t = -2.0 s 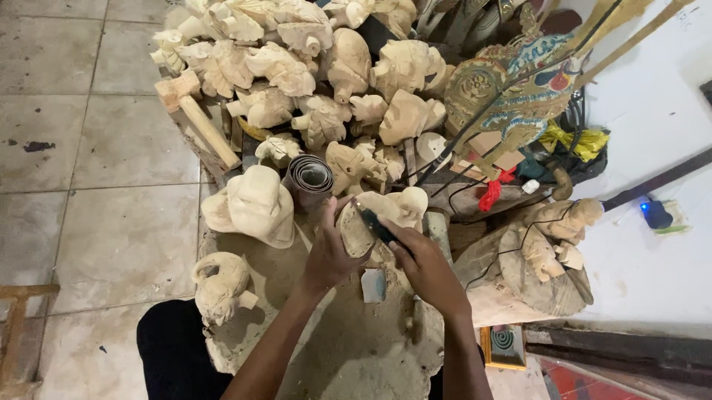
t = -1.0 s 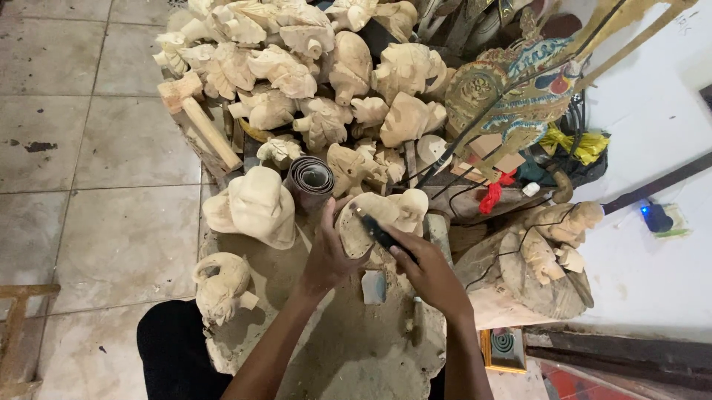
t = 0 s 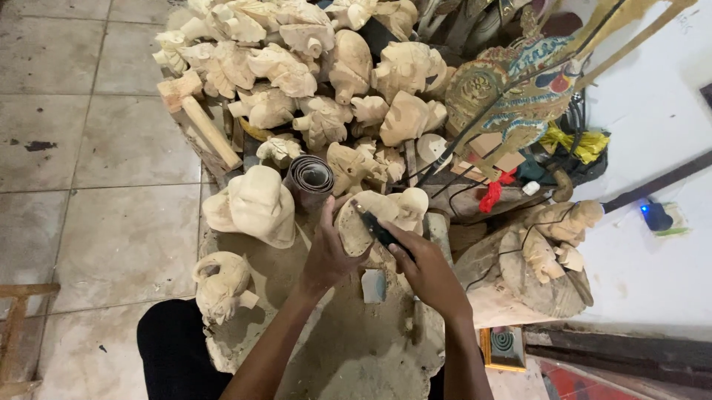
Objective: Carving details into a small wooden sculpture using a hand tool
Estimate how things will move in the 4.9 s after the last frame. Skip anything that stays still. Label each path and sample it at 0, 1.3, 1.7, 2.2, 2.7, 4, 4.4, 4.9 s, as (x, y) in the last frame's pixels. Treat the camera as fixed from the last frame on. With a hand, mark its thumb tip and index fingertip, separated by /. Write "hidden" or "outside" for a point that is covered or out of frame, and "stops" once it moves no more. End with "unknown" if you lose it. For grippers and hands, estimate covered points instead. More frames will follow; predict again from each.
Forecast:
black rotary carving tool: (383, 234) (388, 246) (383, 250) (381, 250) (389, 237) (380, 222) stops
left hand: (375, 242)/(330, 191) (369, 244)/(332, 191) (368, 238)/(329, 184) (375, 237)/(330, 185) (373, 233)/(334, 177) (377, 238)/(358, 183) stops
right hand: (393, 242)/(382, 214) (399, 252)/(385, 225) (393, 260)/(381, 235) (386, 260)/(373, 235) (396, 246)/(389, 216) (386, 235)/(379, 219) (393, 231)/(381, 213) (393, 234)/(380, 216)

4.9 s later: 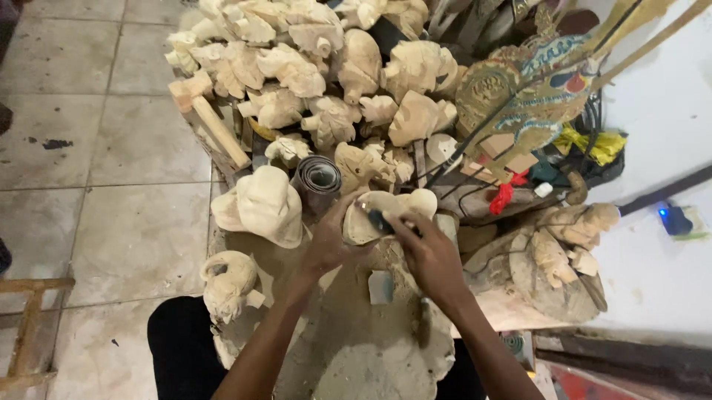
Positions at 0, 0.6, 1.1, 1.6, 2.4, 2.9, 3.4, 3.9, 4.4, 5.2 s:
black rotary carving tool: (387, 224) (385, 228) (387, 236) (383, 244) (391, 252) (391, 254) (397, 240) (398, 239) (401, 239) (389, 251)
left hand: (380, 242)/(365, 187) (381, 245)/(369, 188) (376, 243)/(363, 188) (373, 242)/(361, 186) (380, 238)/(358, 188) (386, 241)/(360, 188) (387, 242)/(361, 192) (385, 241)/(361, 195) (387, 246)/(361, 199) (387, 246)/(357, 202)
right hand: (398, 236)/(385, 218) (397, 241)/(383, 222) (393, 244)/(382, 229) (392, 257)/(380, 242) (402, 268)/(394, 243) (404, 268)/(395, 244) (407, 253)/(400, 235) (409, 248)/(400, 229) (415, 251)/(406, 227) (400, 266)/(391, 240)

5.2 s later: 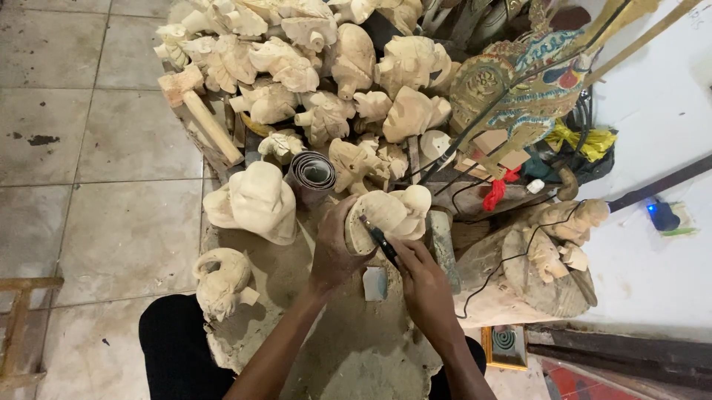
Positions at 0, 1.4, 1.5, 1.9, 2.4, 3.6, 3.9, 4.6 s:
black rotary carving tool: (386, 247) (395, 254) (397, 252) (398, 258) (389, 266) (398, 251) (397, 254) (418, 237)
right hand: (397, 262)/(388, 236) (409, 265)/(397, 242) (410, 266)/(400, 243) (409, 270)/(399, 248) (402, 278)/(389, 254) (412, 264)/(399, 240) (410, 264)/(397, 241) (428, 247)/(417, 224)

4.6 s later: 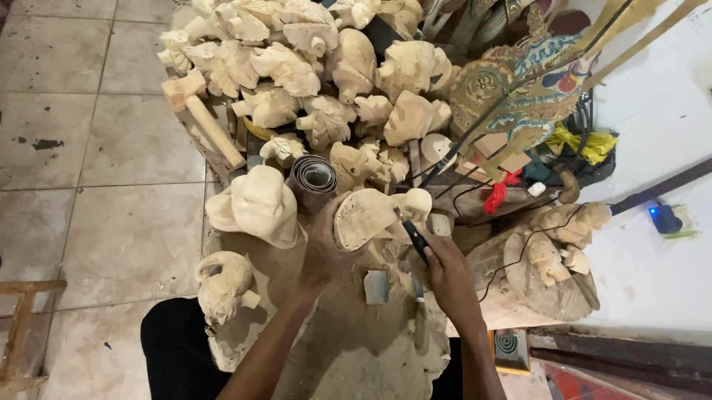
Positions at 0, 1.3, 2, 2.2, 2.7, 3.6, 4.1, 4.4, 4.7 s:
pale wooden sculpture with flat oval base: (365, 219) (372, 236) (377, 231) (376, 230) (373, 229) stops
black rotary carving tool: (417, 240) (399, 236) (388, 253) (387, 254) (387, 255) (395, 248) (409, 232) (400, 233) (391, 239)
left hand: (373, 241)/(346, 193) (386, 262)/(356, 215) (385, 252)/(358, 213) (381, 248)/(356, 210) (380, 253)/(354, 209) (377, 248)/(355, 201) stops
right hand: (428, 249)/(416, 227) (408, 250)/(400, 226) (396, 266)/(385, 241) (393, 266)/(382, 246) (392, 267)/(380, 243) (395, 254)/(386, 235) (408, 237)/(405, 212) (402, 239)/(397, 213) (393, 245)/(387, 221)

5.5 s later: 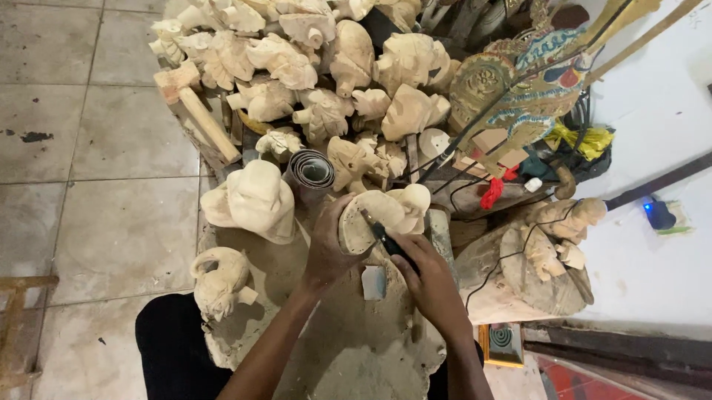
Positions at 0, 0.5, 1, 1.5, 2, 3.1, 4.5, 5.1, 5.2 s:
black rotary carving tool: (390, 244) (394, 241) (413, 230) (405, 229) (391, 246) (397, 249) (388, 234) stops
right hand: (392, 256)/(386, 231) (396, 249)/(389, 227) (414, 234)/(409, 209) (406, 237)/(402, 210) (392, 257)/(383, 234) (398, 259)/(390, 233) (388, 246)/(386, 220) stops

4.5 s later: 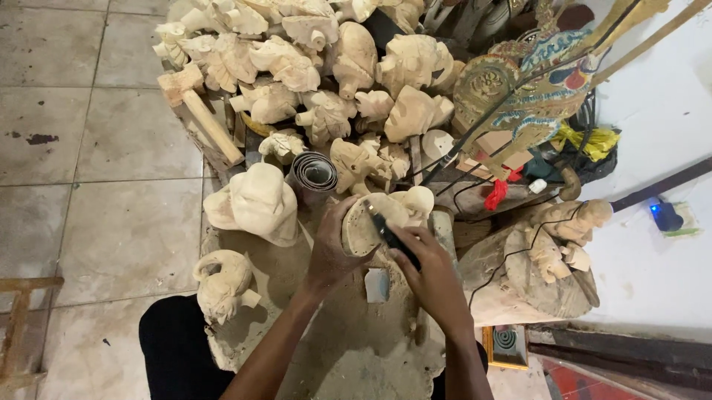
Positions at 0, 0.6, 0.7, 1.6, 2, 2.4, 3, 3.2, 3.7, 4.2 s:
black rotary carving tool: (392, 238) (395, 239) (393, 239) (417, 230) (396, 237) (391, 242) (405, 258) (407, 259) (404, 244) (397, 232)
right hand: (391, 250)/(389, 224) (392, 244)/(386, 225) (390, 247)/(385, 227) (414, 234)/(413, 209) (394, 243)/(390, 215) (387, 250)/(383, 229) (402, 266)/(395, 241) (405, 269)/(398, 239) (401, 256)/(399, 229) (399, 241)/(397, 216)

